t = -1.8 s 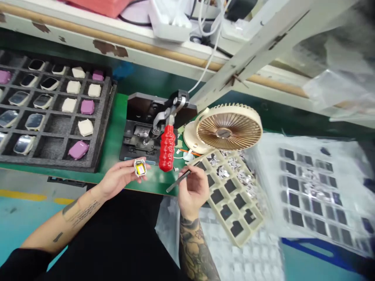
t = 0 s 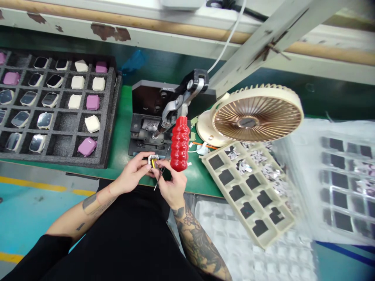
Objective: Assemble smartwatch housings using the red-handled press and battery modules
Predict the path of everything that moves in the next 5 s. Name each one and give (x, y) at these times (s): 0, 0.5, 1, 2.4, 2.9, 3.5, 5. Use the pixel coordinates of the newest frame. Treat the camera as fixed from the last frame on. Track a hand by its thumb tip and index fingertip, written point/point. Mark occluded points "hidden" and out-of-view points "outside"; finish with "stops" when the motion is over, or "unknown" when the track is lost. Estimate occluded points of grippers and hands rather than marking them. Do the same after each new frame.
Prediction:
smartwatch housing with yellow battery: (154, 162) (151, 162) (151, 162) (153, 167) (154, 169) (154, 168) (158, 172)
black tweezers: (159, 179) (187, 189) (175, 174) (333, 238) (222, 200) (182, 160) (182, 160)
left hand: (153, 166)/(155, 156) (153, 161)/(153, 157) (157, 164)/(155, 157) (154, 164)/(154, 157) (156, 170)/(155, 166) (157, 169)/(156, 164) (168, 173)/(169, 175)
right hand: (154, 168)/(156, 162) (173, 179)/(171, 169) (164, 169)/(161, 165) (330, 221)/(300, 224) (215, 181)/(212, 174) (235, 174)/(232, 166) (170, 170)/(168, 169)

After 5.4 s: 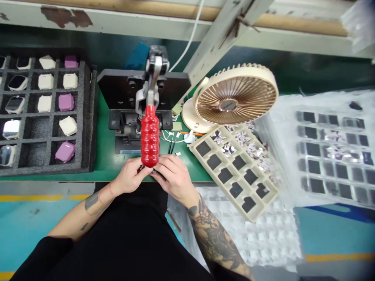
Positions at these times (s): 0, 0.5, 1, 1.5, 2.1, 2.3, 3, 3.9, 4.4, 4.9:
smartwatch housing with yellow battery: (141, 168) (149, 164) (147, 161) (145, 152) (158, 162) (149, 162) (143, 163) (134, 159) stops
white watch back cover: hidden hidden hidden hidden (262, 204) (178, 165) (143, 160) (134, 158) stops
red press handle: (150, 137) (150, 137) (150, 137) (150, 137) (150, 137) (150, 137) (150, 137) (152, 89) outside outside
left hand: (154, 166)/(152, 170) (155, 168)/(150, 156) (156, 164)/(148, 149) (153, 163)/(144, 141) (159, 169)/(155, 153) (151, 167)/(149, 152) (140, 165)/(145, 155) (138, 163)/(134, 154) (137, 164)/(134, 151) (136, 163)/(135, 149)
right hand: (152, 172)/(146, 163) (180, 196)/(180, 189) (260, 243)/(265, 246) (248, 261)/(253, 250) (264, 214)/(273, 205) (179, 172)/(183, 162) (148, 164)/(146, 156) unknown

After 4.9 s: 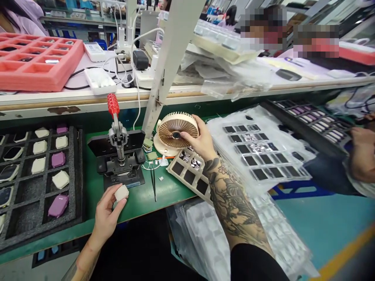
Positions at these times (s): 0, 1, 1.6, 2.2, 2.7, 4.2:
smartwatch housing with yellow battery: (121, 194) (124, 195) (113, 191) (122, 178) (122, 192) (26, 193)
white watch back cover: (121, 193) (124, 193) (113, 189) (134, 182) (130, 192) (25, 191)
red press handle: (113, 105) (113, 105) (113, 105) (113, 105) (113, 105) (139, 162)
left hand: (124, 198)/(122, 185) (125, 199)/(125, 187) (115, 196)/(111, 183) (119, 182)/(120, 176) (122, 193)/(125, 183) (30, 192)/(21, 186)
right hand: (180, 133)/(192, 115) (187, 134)/(200, 115) (135, 180)/(127, 178) (137, 186)/(127, 175) (133, 198)/(125, 187) (144, 183)/(145, 172)

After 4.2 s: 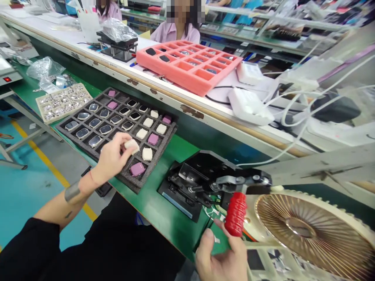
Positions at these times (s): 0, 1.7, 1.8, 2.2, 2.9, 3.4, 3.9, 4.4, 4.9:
smartwatch housing with yellow battery: hidden hidden (134, 191) (182, 215) (183, 218) (183, 213) (180, 214) stops
black tweezers: (242, 255) (242, 255) (242, 255) hidden hidden hidden (225, 255) (220, 261) (219, 246)
right hand: (207, 228)/(224, 225) (246, 277)/(250, 264) (238, 273)/(239, 261) (188, 225)/(203, 221) (194, 225)/(202, 222) (185, 229)/(190, 224) (220, 261)/(227, 250) (208, 245)/(208, 241) (204, 231)/(200, 227)

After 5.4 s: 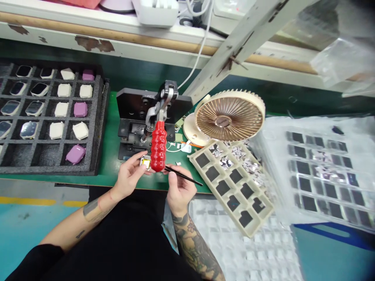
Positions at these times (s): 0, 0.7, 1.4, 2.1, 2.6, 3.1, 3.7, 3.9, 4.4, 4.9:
smartwatch housing with yellow battery: (145, 162) (148, 167) (150, 169) (150, 169) (151, 169) (152, 169) (150, 170) (150, 169) (150, 167) (149, 171)
black tweezers: (183, 176) (175, 175) (167, 174) stops
left hand: (147, 164)/(148, 152) (150, 168)/(148, 156) (152, 170)/(151, 163) (151, 170)/(152, 164) (152, 171)/(153, 164) (152, 172)/(152, 164) (151, 172)/(152, 160) (152, 170)/(152, 162) (153, 169)/(152, 166) (152, 173)/(152, 168)
right hand: (170, 171)/(172, 166) (293, 192)/(305, 186) (239, 129)/(290, 102) (268, 136)/(281, 127) (185, 149)/(190, 144) (185, 166)/(184, 161) (195, 164)/(192, 161) (194, 172)/(191, 169) (176, 167)/(170, 159) (232, 166)/(228, 162)

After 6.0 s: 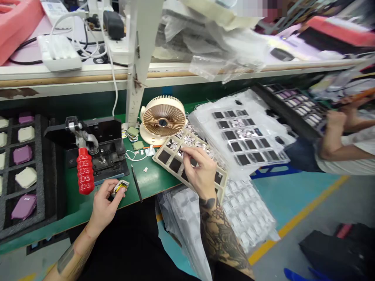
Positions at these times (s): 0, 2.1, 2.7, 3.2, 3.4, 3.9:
smartwatch housing with yellow battery: (121, 187) (112, 184) (115, 183) (116, 181) (119, 183) (124, 182)
white watch back cover: hidden (212, 266) (207, 259) (242, 271) (237, 255) (136, 191)
left hand: (123, 189)/(121, 184) (123, 187)/(113, 176) (123, 187)/(115, 171) (121, 187)/(114, 170) (123, 187)/(117, 173) (124, 189)/(123, 174)
right hand: (185, 154)/(179, 150) (219, 229)/(221, 230) (201, 262)/(206, 253) (237, 267)/(233, 260) (229, 257)/(230, 247) (142, 198)/(137, 192)

